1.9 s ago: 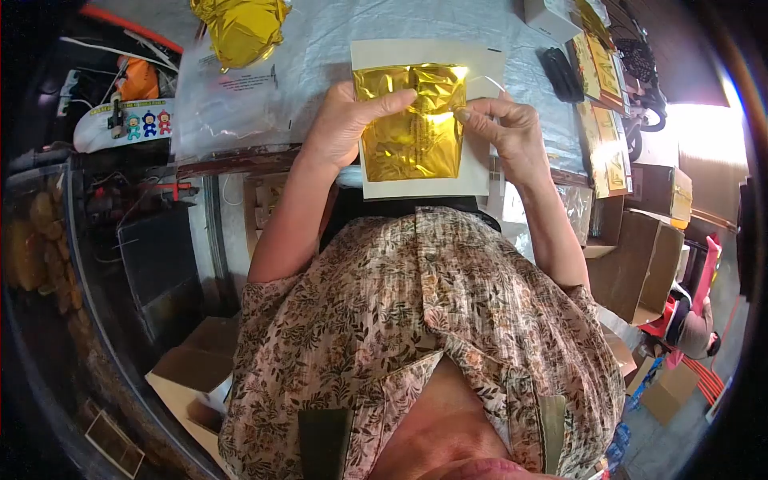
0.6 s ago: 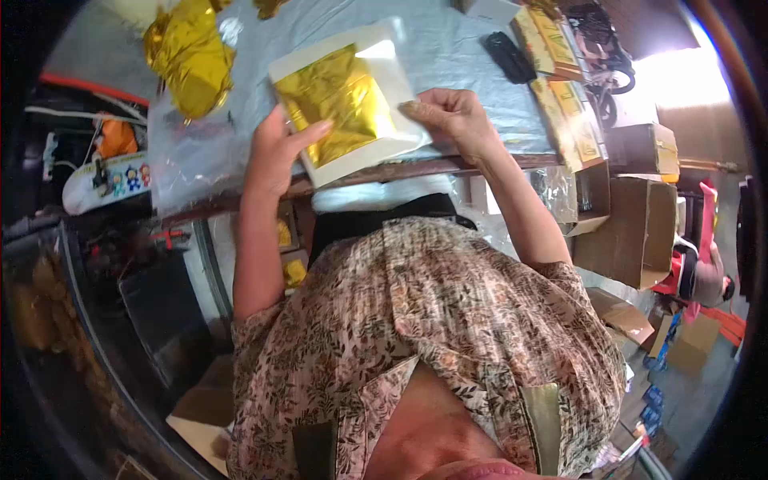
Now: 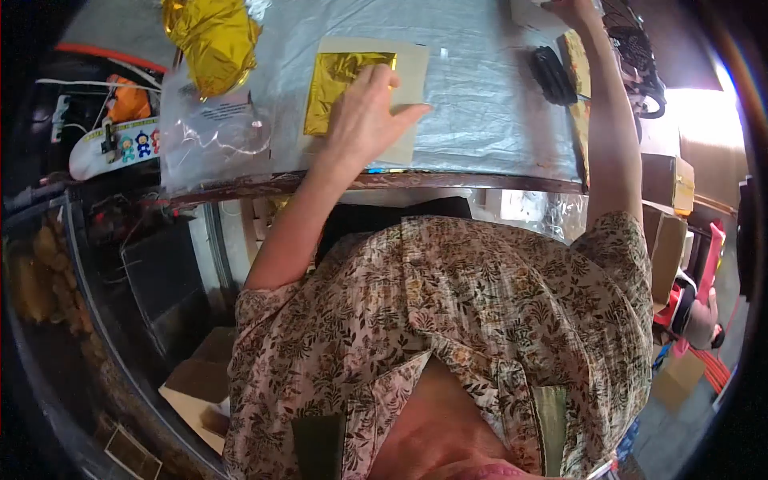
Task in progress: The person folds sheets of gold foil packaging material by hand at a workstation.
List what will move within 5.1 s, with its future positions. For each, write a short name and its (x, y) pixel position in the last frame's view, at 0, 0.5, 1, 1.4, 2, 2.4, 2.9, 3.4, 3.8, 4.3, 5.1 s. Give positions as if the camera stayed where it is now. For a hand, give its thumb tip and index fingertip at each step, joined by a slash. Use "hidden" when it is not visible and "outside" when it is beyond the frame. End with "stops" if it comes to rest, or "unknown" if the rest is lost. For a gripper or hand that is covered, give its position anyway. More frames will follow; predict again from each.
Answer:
clear packet with folded gold foil and backing card: (362, 98) (361, 95) (361, 96) (367, 94) (371, 94) (371, 93) (376, 92) (376, 93) (378, 70) (421, 118) (413, 112)
left hand: (414, 104)/(388, 82) (425, 102)/(390, 83) (409, 87)/(398, 84) (412, 83)/(400, 81) (378, 83)/(372, 54) (377, 81)/(371, 49) (383, 74)/(374, 41) (413, 36)/(399, 20) outside/(348, 4) (391, 160)/(359, 104) (338, 58)/(365, 58)
right hand: (545, 6)/(556, 6) outside (497, 57)/(490, 57) (450, 53)/(449, 53) (435, 48)/(437, 38) (421, 51)/(424, 32) (430, 67)/(423, 54) (434, 69)/(428, 41) (485, 62)/(483, 50) (531, 82)/(497, 65) (487, 51)/(478, 42)

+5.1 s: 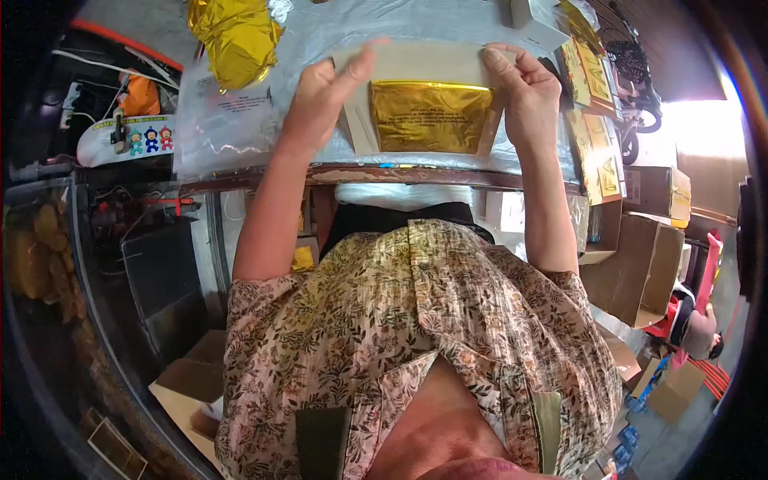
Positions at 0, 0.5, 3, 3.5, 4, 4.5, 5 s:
clear packet with folded gold foil and backing card: (426, 106) (428, 113) hidden (401, 84) (410, 90) (417, 99) (421, 107)
left hand: (363, 52)/(385, 57) (352, 34)/(385, 40) unknown

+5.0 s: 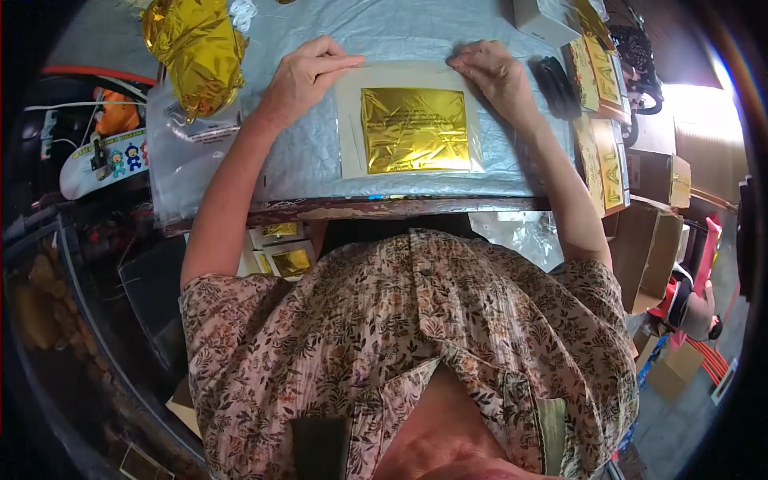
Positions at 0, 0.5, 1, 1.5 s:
left hand: (342, 71)/(362, 59) (327, 96)/(360, 70) (317, 97)/(354, 70) (335, 76)/(325, 67)
right hand: (461, 69)/(455, 62) (425, 100)/(426, 54) (453, 109)/(467, 66) (468, 109)/(480, 69)

